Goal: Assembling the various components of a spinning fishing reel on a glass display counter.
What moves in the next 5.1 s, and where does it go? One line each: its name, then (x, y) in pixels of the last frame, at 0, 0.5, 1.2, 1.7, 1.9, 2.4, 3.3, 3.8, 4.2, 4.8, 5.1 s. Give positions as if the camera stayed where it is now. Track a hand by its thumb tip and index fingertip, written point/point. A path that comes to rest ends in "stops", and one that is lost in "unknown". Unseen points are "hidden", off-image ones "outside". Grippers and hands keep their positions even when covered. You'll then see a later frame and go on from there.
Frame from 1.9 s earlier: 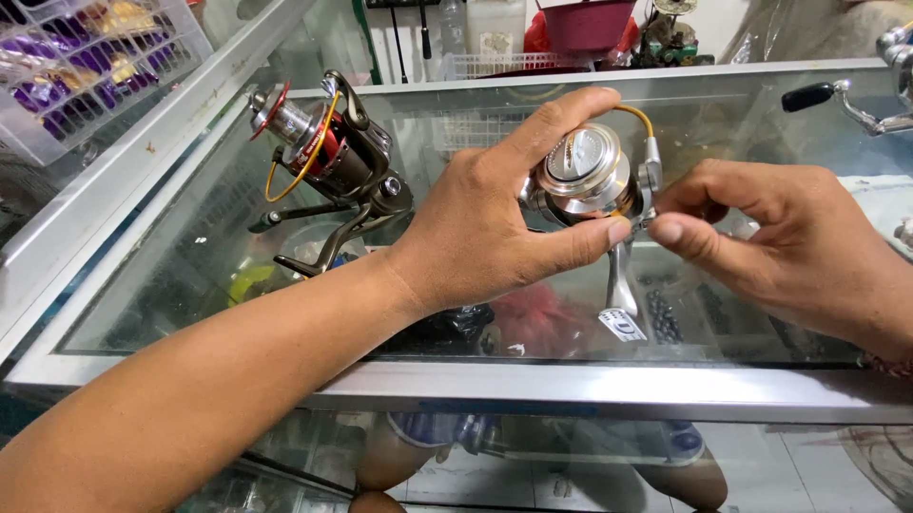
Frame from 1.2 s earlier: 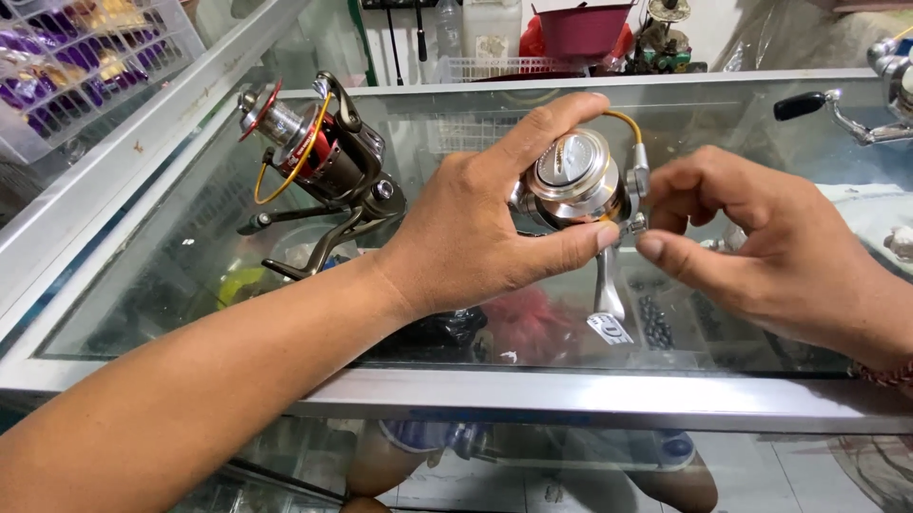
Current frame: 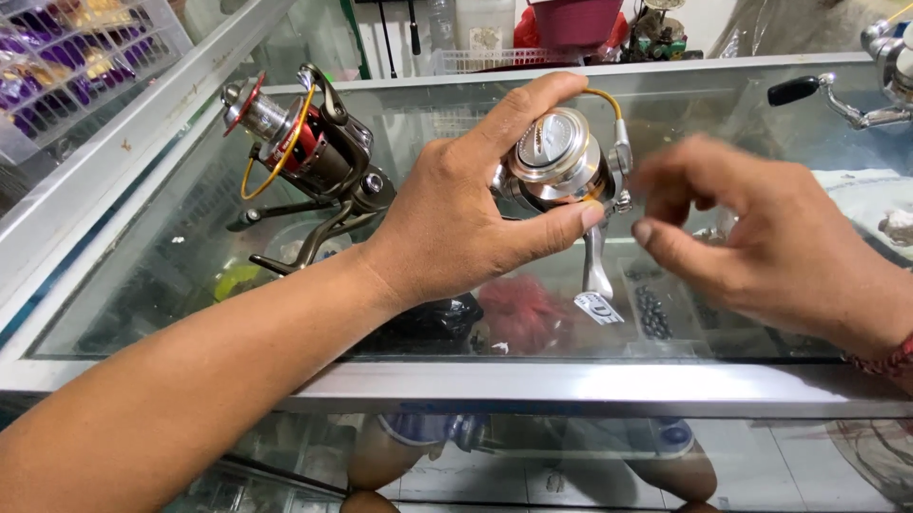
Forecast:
left hand: (592, 214)/(579, 84) (595, 213)/(580, 82) (593, 226)/(585, 95) (590, 226)/(584, 94) (589, 222)/(580, 96) (590, 223)/(580, 101) (586, 222)/(578, 108) stops
right hand: (648, 234)/(636, 196) (652, 197)/(650, 219) (732, 144)/(671, 95) (751, 118)/(670, 105) (779, 112)/(681, 92) (768, 108)/(682, 92) (742, 141)/(653, 116) (619, 222)/(629, 219) (608, 219)/(618, 221) (611, 218)/(623, 205) (615, 211)/(630, 221)

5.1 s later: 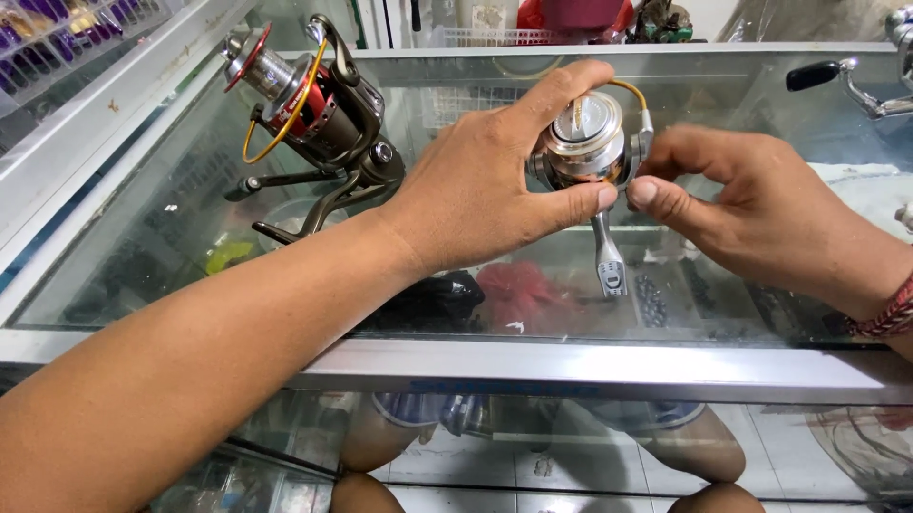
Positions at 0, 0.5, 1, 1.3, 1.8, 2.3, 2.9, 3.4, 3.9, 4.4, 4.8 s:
silver spinning reel with gold bail: (588, 148) (600, 146) (609, 143) (603, 143) (607, 142) (597, 145) (601, 155) (601, 155) (602, 160) (607, 170) (613, 172)
small silver screw cap: (631, 182) (633, 185) (635, 181) (637, 181) (636, 184) (629, 179) (638, 178) (640, 179) (652, 174) (664, 168) (660, 196)
right hand: (632, 187)/(645, 199) (630, 199)/(632, 176) (624, 192)/(636, 193) (627, 202)/(644, 170) (625, 206)/(641, 172) (625, 184)/(645, 194) (630, 197)/(640, 157) (630, 198)/(635, 176) (634, 180)/(643, 191) (650, 187)/(647, 172) (676, 207)/(663, 185)

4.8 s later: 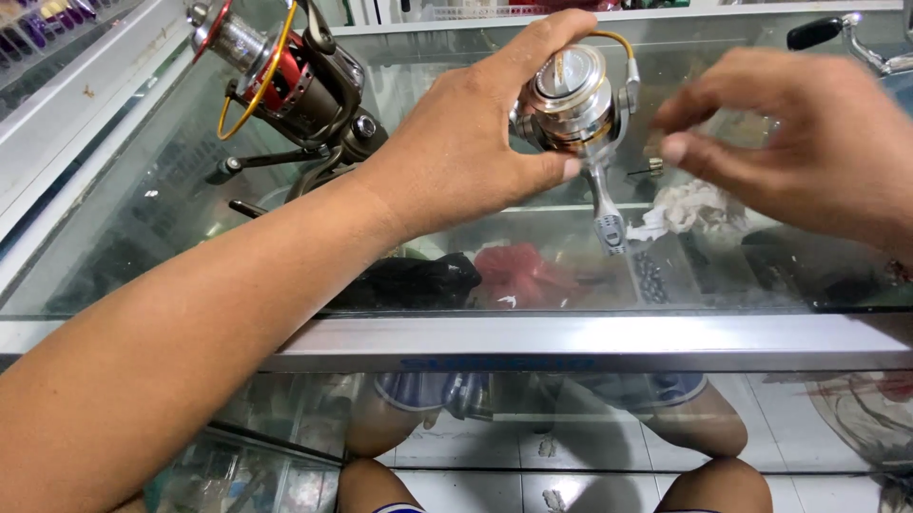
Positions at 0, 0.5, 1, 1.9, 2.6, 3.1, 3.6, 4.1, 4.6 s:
silver spinning reel with gold bail: (576, 105) (590, 74) (668, 14) (661, 87) stops
silver crank handle with black knob: hidden (551, 146) (529, 93) (550, 123) (552, 141) (561, 161) (548, 139) (542, 158) (517, 93)
crumpled white tissue: (693, 211) (693, 211) (693, 211) (693, 211) (664, 127) (635, 149) (618, 141) (576, 146) (580, 193)
left hand: (578, 160)/(593, 20) (510, 146)/outside (502, 113)/outside (533, 140)/(549, 122) (544, 153)/(549, 142) (550, 170)/(547, 154) (539, 154)/(546, 139) (577, 164)/(554, 175) (530, 110)/(534, 86)
right hand: (667, 175)/(653, 152) (615, 228)/(610, 208) (696, 125)/(697, 109) (774, 174)/(730, 152) (634, 135)/(635, 88) (615, 172)/(611, 161) (587, 181)/(600, 141) (591, 167)/(587, 151) (603, 211)/(580, 191)

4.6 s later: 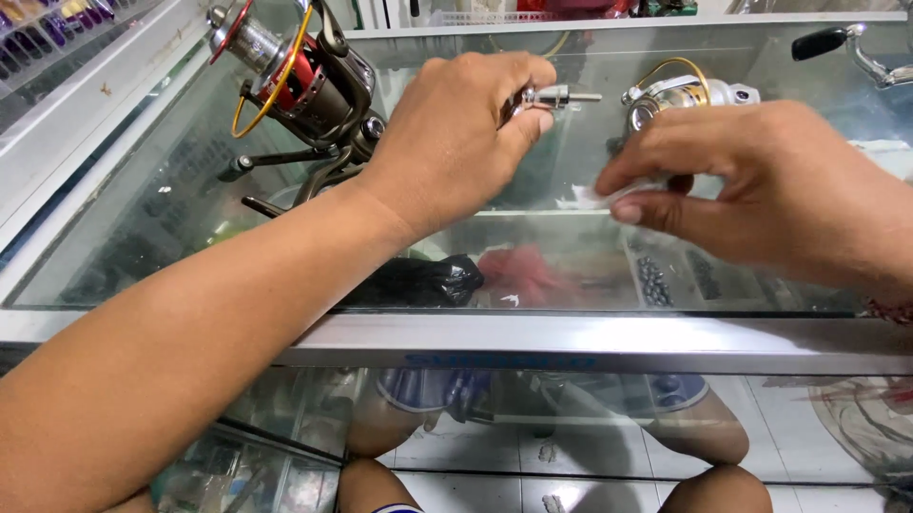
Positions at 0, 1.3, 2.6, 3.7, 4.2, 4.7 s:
silver spinning reel with gold bail: (685, 97) (651, 23) (625, 51) (582, 82) (555, 83) (568, 96)
silver crank handle with black knob: (534, 98) (529, 82) (519, 112) (479, 227) (461, 219) (469, 223)
crumpled white tissue: (596, 197) (625, 213) (625, 213) (625, 213) (653, 152) hidden
left hand: (546, 115)/(551, 91) (557, 94)/(546, 99) (551, 117)/(527, 136) (622, 131)/(606, 94) (591, 128)/(579, 92) (603, 147)/(602, 95)
right hand: (617, 214)/(594, 195) (806, 26)/(781, 26) (707, 117)/(696, 106) (608, 248)/(586, 223) (686, 188)/(660, 179) (681, 157)/(655, 137)

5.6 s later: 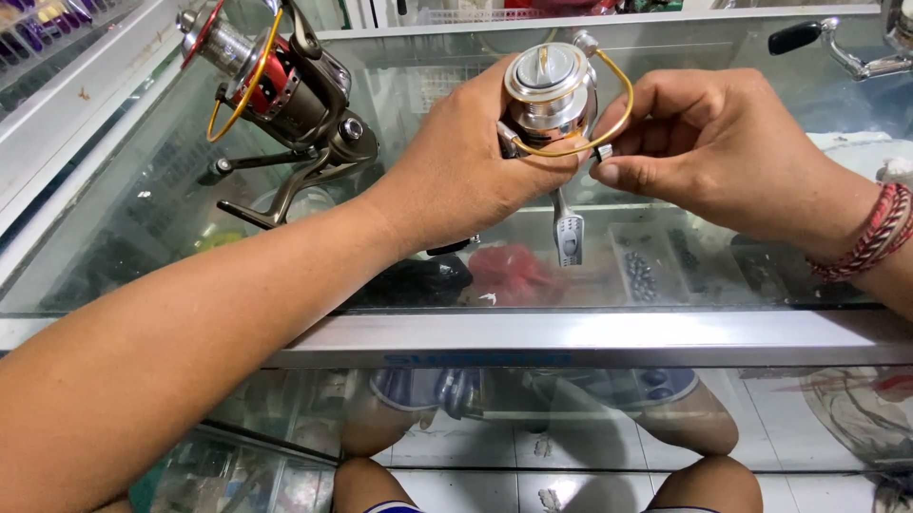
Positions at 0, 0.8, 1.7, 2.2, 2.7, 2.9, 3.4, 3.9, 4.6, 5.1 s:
silver spinning reel with gold bail: (553, 104) (562, 109) (567, 123) stops
small silver screw cap: (602, 152) (603, 157) (604, 171) stops
silver crank handle with black knob: (456, 244) (476, 247) stops
left hand: (583, 151)/(576, 102) (585, 167)/(579, 88) (561, 199)/(583, 110) (563, 200)/(586, 112) (566, 202)/(589, 115) (572, 202)/(587, 116) (567, 205)/(589, 108) stops
right hand: (598, 177)/(599, 145) (598, 182)/(602, 153) (599, 191)/(597, 153) (595, 182)/(572, 164) (601, 216)/(585, 126) (633, 203)/(586, 144) (647, 188)/(602, 136) (652, 176)/(602, 137) (678, 178)/(597, 131) (660, 179)/(601, 131)

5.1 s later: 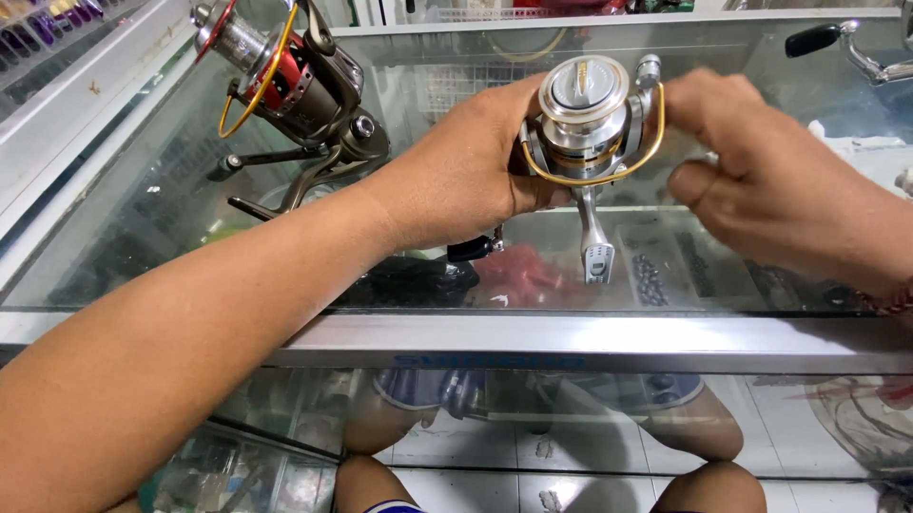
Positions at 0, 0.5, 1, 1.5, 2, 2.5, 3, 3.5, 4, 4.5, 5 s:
right hand: (675, 180)/(615, 131) (685, 177)/(628, 133) (672, 185)/(589, 148) (613, 193)/(601, 156) (605, 205)/(592, 191) (620, 214)/(600, 180) (602, 198)/(589, 159) (606, 193)/(596, 173) (608, 192)/(589, 162) stops

